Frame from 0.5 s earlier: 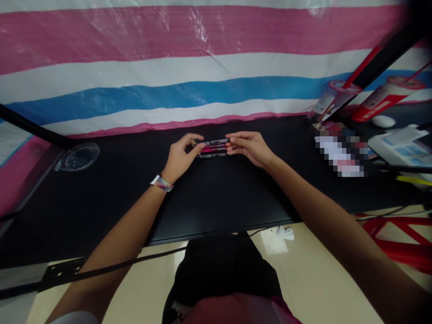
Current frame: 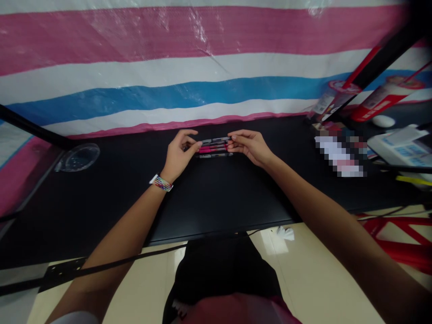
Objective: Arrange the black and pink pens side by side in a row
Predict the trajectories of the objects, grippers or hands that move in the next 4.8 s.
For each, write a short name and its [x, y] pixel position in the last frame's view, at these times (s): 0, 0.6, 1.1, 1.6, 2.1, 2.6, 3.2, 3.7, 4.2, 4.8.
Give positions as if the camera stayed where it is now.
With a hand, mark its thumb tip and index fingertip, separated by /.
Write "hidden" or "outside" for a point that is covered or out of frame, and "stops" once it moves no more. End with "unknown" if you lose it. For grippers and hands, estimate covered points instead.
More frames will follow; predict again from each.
right hand: [230, 136]/[229, 136] [235, 135]/[233, 132] [236, 135]/[235, 132] [230, 139]/[228, 136] [230, 138]/[228, 136] [229, 139]/[227, 137] [236, 134]/[225, 131] [236, 133]/[231, 129] [235, 131]/[231, 130] [234, 128]/[227, 130]

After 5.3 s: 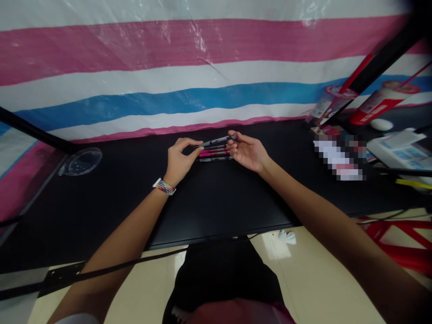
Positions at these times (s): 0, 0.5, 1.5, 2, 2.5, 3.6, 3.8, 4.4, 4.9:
black pen: [216, 159] [216, 159] [216, 159] [216, 159] [216, 163] [212, 160] [215, 151] [216, 147] [214, 143]
left hand: [202, 147]/[202, 144] [201, 147]/[201, 143] [197, 146]/[203, 145] [196, 137]/[200, 132] [196, 143]/[204, 143] [208, 150]/[208, 150] [211, 153]/[210, 151] [204, 146]/[203, 155] [202, 144]/[201, 142]
right hand: [235, 133]/[229, 133] [230, 136]/[228, 134] [235, 146]/[223, 144] [230, 139]/[224, 132] [229, 146]/[222, 138] [219, 160]/[213, 160] [222, 151]/[219, 148] [226, 147]/[226, 142] [230, 143]/[229, 139]

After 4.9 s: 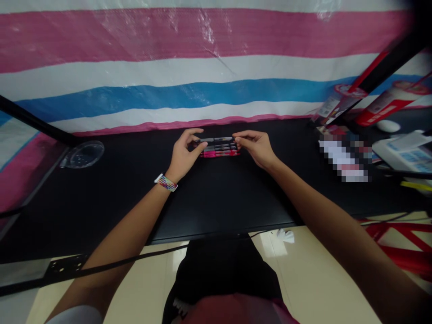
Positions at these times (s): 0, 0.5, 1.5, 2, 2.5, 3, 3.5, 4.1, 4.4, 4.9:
left hand: [206, 140]/[205, 137] [205, 140]/[202, 140] [200, 137]/[199, 151] [208, 146]/[201, 126] [206, 143]/[207, 145] [206, 142]/[206, 139] stops
right hand: [234, 140]/[234, 136] [236, 138]/[234, 134] [235, 142]/[233, 136] [235, 140]/[234, 136] [234, 142]/[233, 136] [239, 135]/[229, 133] [242, 133]/[231, 132] [240, 135]/[232, 133] [242, 133]/[232, 131] [235, 136]/[231, 134]

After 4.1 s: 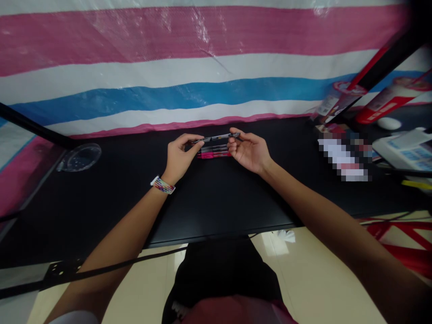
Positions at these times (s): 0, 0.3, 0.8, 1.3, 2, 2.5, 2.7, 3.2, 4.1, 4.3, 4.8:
black pen: [219, 138] [219, 138] [217, 139] [216, 141] [216, 143] [218, 149] stops
pink pen: [217, 156] [217, 156] [217, 156] [217, 156] [217, 156] [218, 162] [218, 163] [212, 163] [212, 168] [213, 169] [216, 146]
left hand: [204, 142]/[204, 139] [204, 143]/[204, 138] [203, 143]/[203, 138] [198, 145]/[203, 142] [196, 139]/[199, 131] [205, 146]/[210, 139] [206, 147]/[211, 142] [198, 145]/[204, 144] [204, 147]/[209, 148] [209, 150]/[212, 152] [210, 147]/[212, 147]
right hand: [238, 136]/[230, 134] [240, 134]/[230, 132] [233, 137]/[229, 135] [234, 140]/[226, 138] [236, 134]/[231, 129] [231, 146]/[224, 139] [232, 148]/[224, 143] [220, 167]/[215, 170] [215, 172]/[211, 169] [217, 169]/[211, 171] [227, 148]/[225, 151]

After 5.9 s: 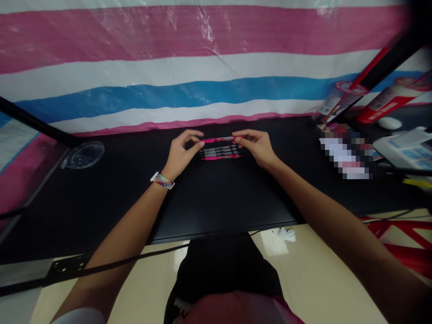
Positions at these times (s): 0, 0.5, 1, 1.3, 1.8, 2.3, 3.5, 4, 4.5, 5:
left hand: [205, 141]/[204, 142] [197, 134]/[196, 147] [197, 137]/[198, 134] [203, 140]/[204, 143] [206, 142]/[203, 129] [205, 139]/[205, 134] [206, 138]/[206, 136] [207, 138]/[206, 135] stops
right hand: [234, 140]/[233, 135] [236, 138]/[235, 133] [244, 135]/[242, 129] [233, 144]/[231, 137] [233, 143]/[232, 136] [232, 143]/[231, 136] [243, 131]/[226, 131] [243, 130]/[229, 127] [245, 131]/[232, 127] [247, 128]/[231, 129]

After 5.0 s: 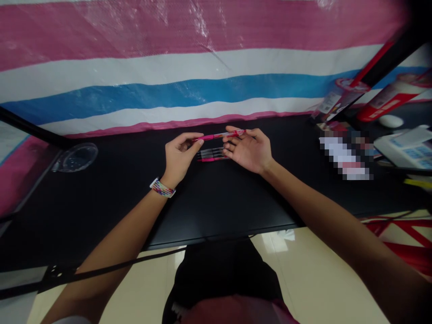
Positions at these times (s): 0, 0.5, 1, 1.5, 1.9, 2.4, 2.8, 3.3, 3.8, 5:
pink pen: [219, 135] [218, 136] [219, 136] [216, 140] [217, 146] stops
pink pen: [215, 159] [215, 159] [215, 159] [215, 159] [215, 159] [215, 159] [218, 161] [216, 163] [216, 167] [218, 145]
left hand: [206, 140]/[203, 135] [206, 140]/[204, 136] [206, 140]/[204, 137] [203, 142]/[203, 138] [201, 147]/[204, 145] [198, 146]/[203, 145] [198, 146]/[203, 146] [197, 144]/[202, 145] [199, 144]/[202, 143] [205, 143]/[205, 151]
right hand: [244, 128]/[228, 129] [243, 129]/[229, 130] [242, 129]/[227, 129] [228, 140]/[226, 138] [230, 143]/[222, 144] [234, 144]/[224, 146] [234, 145]/[225, 147] [222, 159]/[221, 162] [221, 166]/[216, 165] [231, 140]/[230, 135]

